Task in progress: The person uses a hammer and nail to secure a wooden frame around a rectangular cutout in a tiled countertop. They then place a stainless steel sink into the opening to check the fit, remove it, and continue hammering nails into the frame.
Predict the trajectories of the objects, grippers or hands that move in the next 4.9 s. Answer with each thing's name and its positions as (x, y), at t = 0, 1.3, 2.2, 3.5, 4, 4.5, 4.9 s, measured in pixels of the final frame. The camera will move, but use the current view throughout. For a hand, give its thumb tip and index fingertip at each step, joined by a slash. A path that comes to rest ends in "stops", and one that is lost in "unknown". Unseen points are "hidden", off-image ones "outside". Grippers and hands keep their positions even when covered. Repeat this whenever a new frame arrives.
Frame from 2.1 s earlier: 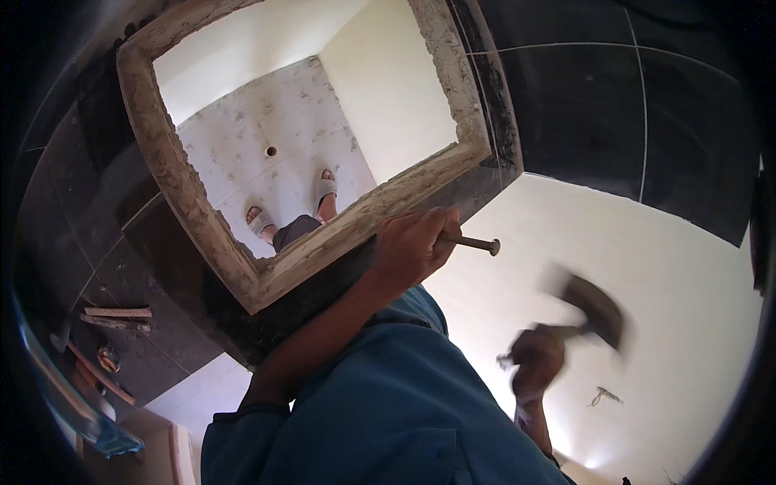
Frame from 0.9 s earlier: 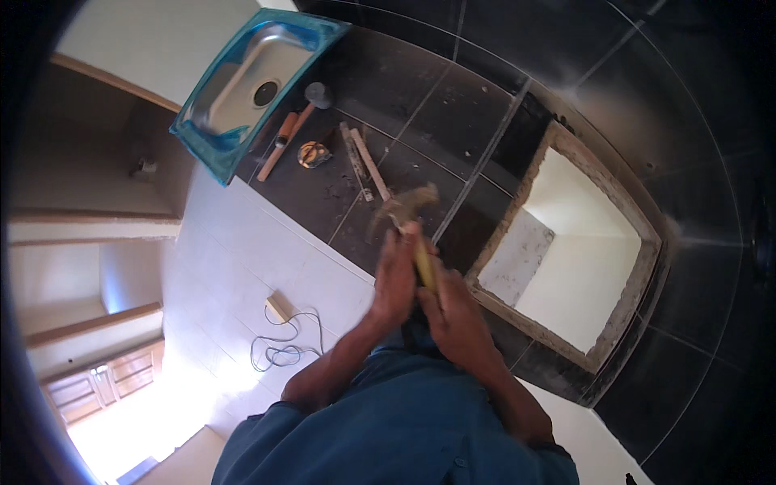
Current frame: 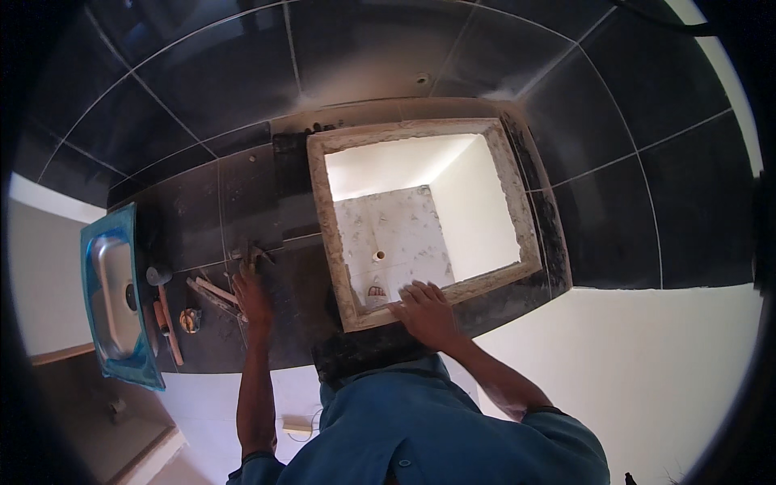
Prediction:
stainless steel sink with blue film: (119, 298) (119, 306) (360, 266) (432, 224) (431, 226) (429, 227) (441, 222)
claw hammer with yellow handle: (251, 267) (256, 302) stops
left hand: (256, 281)/(243, 263) (127, 360)/(132, 361) (198, 306)/(179, 287) (344, 231)/(311, 209) (340, 230)/(307, 207) (341, 232)/(320, 209) (398, 303)/(382, 276)
right hand: (394, 315)/(397, 297) (131, 206)/(141, 180) (531, 253)/(561, 242) (515, 239)/(538, 233) (514, 238)/(536, 230) (513, 238)/(535, 228) (505, 247)/(519, 229)

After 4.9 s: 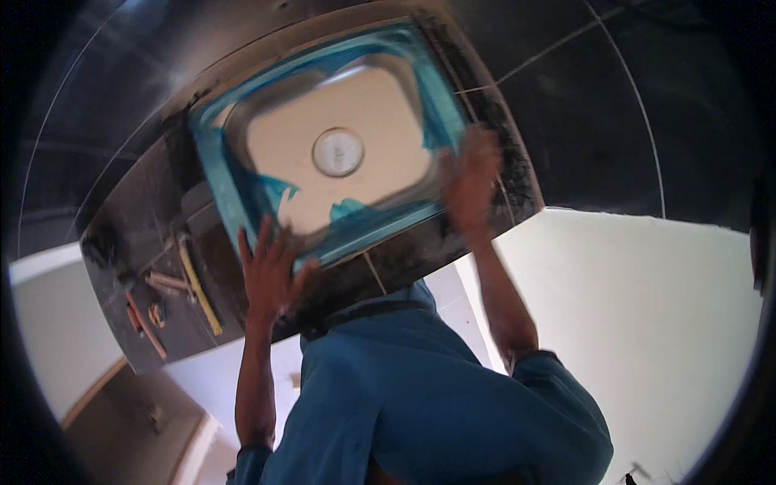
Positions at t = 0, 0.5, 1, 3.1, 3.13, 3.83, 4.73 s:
left hand: (310, 255)/(288, 227) (327, 266)/(308, 249) (318, 267)/(301, 243) (277, 293)/(244, 277) (273, 285)/(238, 270) (232, 141)/(193, 130) (230, 127)/(188, 118)
right hand: (437, 162)/(454, 138) (368, 220)/(386, 219) (436, 130)/(450, 106) (469, 191)/(489, 167) (470, 188)/(490, 162) (454, 147)/(478, 119) (399, 63)/(422, 31)

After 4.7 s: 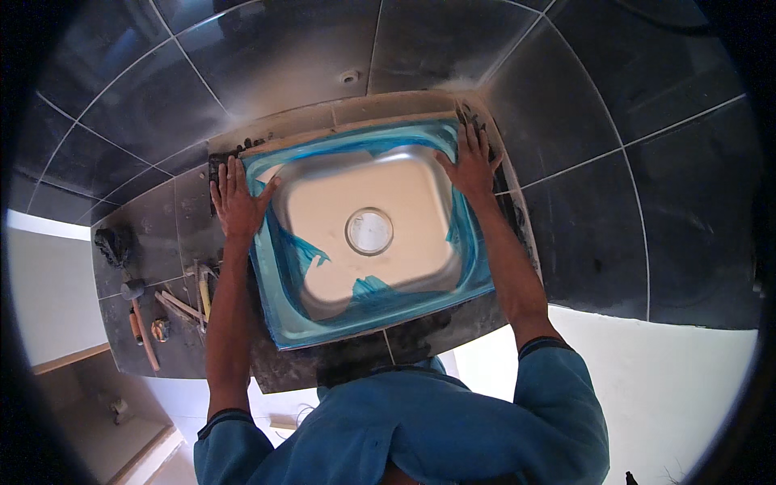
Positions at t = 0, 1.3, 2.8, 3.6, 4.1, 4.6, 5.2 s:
stainless steel sink with blue film: (367, 230) (374, 230) (358, 239) (359, 235) (353, 240) (364, 226) (366, 217)
left hand: (275, 182)/(235, 159) (270, 181)/(237, 152) (333, 355)/(307, 328) (300, 363)/(283, 343) (288, 337)/(239, 324) stops
right hand: (438, 155)/(463, 125) (452, 170)/(473, 138) (408, 313)/(424, 287) (413, 309)/(424, 285) (340, 292)/(344, 273) (340, 253)/(373, 232) (341, 247)/(375, 227)

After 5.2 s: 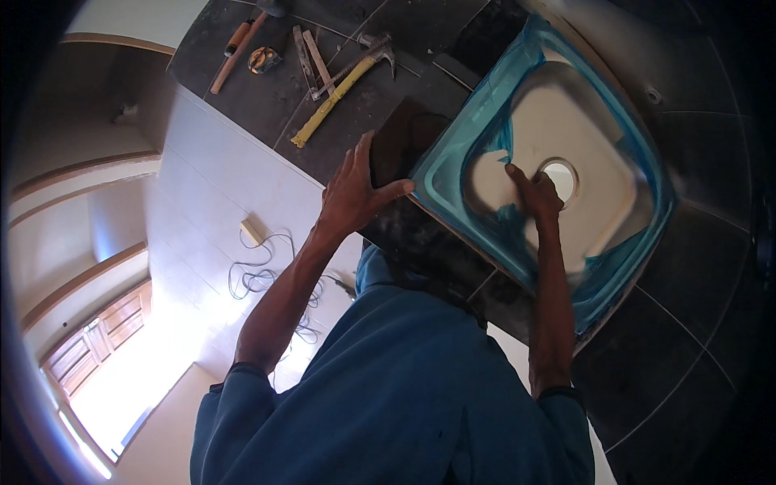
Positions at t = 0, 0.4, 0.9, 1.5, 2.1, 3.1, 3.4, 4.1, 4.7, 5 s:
stainless steel sink with blue film: (548, 173) (563, 181) (542, 183) (534, 174) (566, 208) (556, 206) (555, 197) (556, 183) (544, 180) (548, 180)
left hand: (414, 189)/(369, 136) (376, 157)/(368, 142) (411, 193)/(365, 132) (387, 189)/(359, 134) (488, 259)/(506, 225) (503, 266)/(513, 248) (499, 268)/(511, 248) (490, 270)/(505, 248) stops
right hand: (509, 169)/(534, 183) (530, 165)/(540, 184) (500, 174)/(522, 190) (483, 166)/(509, 169) (566, 331)/(567, 330) (550, 342)/(566, 323) (549, 335)/(562, 322) (532, 175)/(541, 179) (491, 172)/(503, 190) (497, 174)/(509, 190)

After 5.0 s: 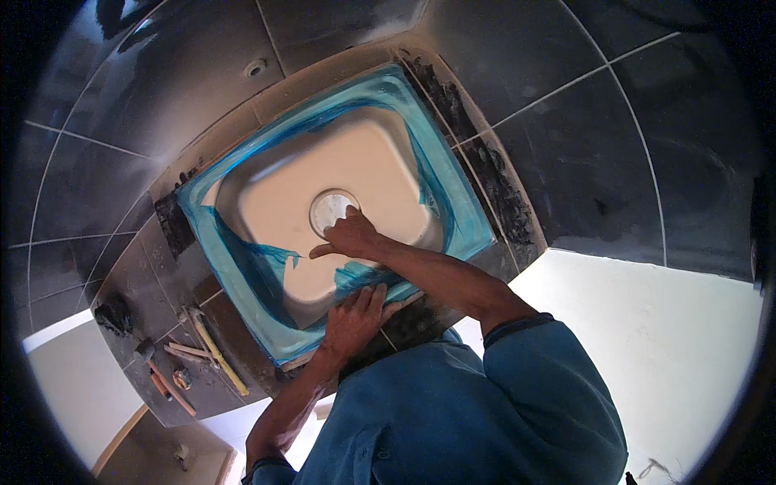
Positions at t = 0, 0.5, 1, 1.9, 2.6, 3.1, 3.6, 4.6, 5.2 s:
left hand: (394, 310)/(378, 289) (387, 317)/(378, 289) (383, 317)/(373, 290) (252, 290)/(212, 280) unknown
right hand: (315, 259)/(342, 240) (317, 264)/(343, 245) (315, 264)/(339, 245) (420, 149)/(438, 122) (429, 179)/(453, 144) (386, 259)/(389, 238) (339, 243)/(332, 240) (340, 239)/(335, 234) (321, 250)/(340, 238)

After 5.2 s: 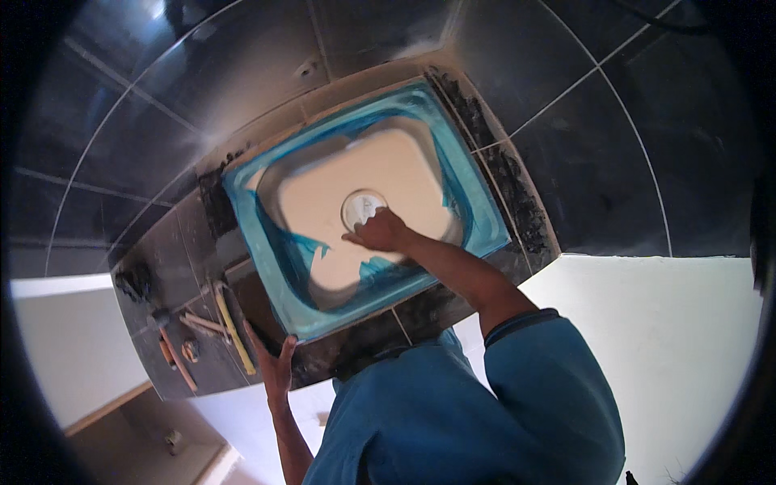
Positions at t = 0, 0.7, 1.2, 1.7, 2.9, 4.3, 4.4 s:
stainless steel sink with blue film: (361, 211) (351, 222) (350, 221) (351, 215) (195, 342) (152, 337) (151, 336)
claw hammer with yellow handle: (233, 325) (233, 325) (233, 325) (233, 325) hidden (268, 316) (268, 321)
left hand: (296, 339)/(247, 321) (400, 108)/(415, 87) (413, 111)/(420, 90) (448, 197)/(471, 177) (193, 427)/(187, 424) (153, 395)/(157, 392) (153, 394)/(156, 390)
right hand: (350, 241)/(368, 234) (332, 249)/(348, 252) (332, 258)/(351, 257) (337, 267)/(349, 255) (203, 369)/(196, 344) (236, 307)/(241, 283) (233, 311)/(235, 287)

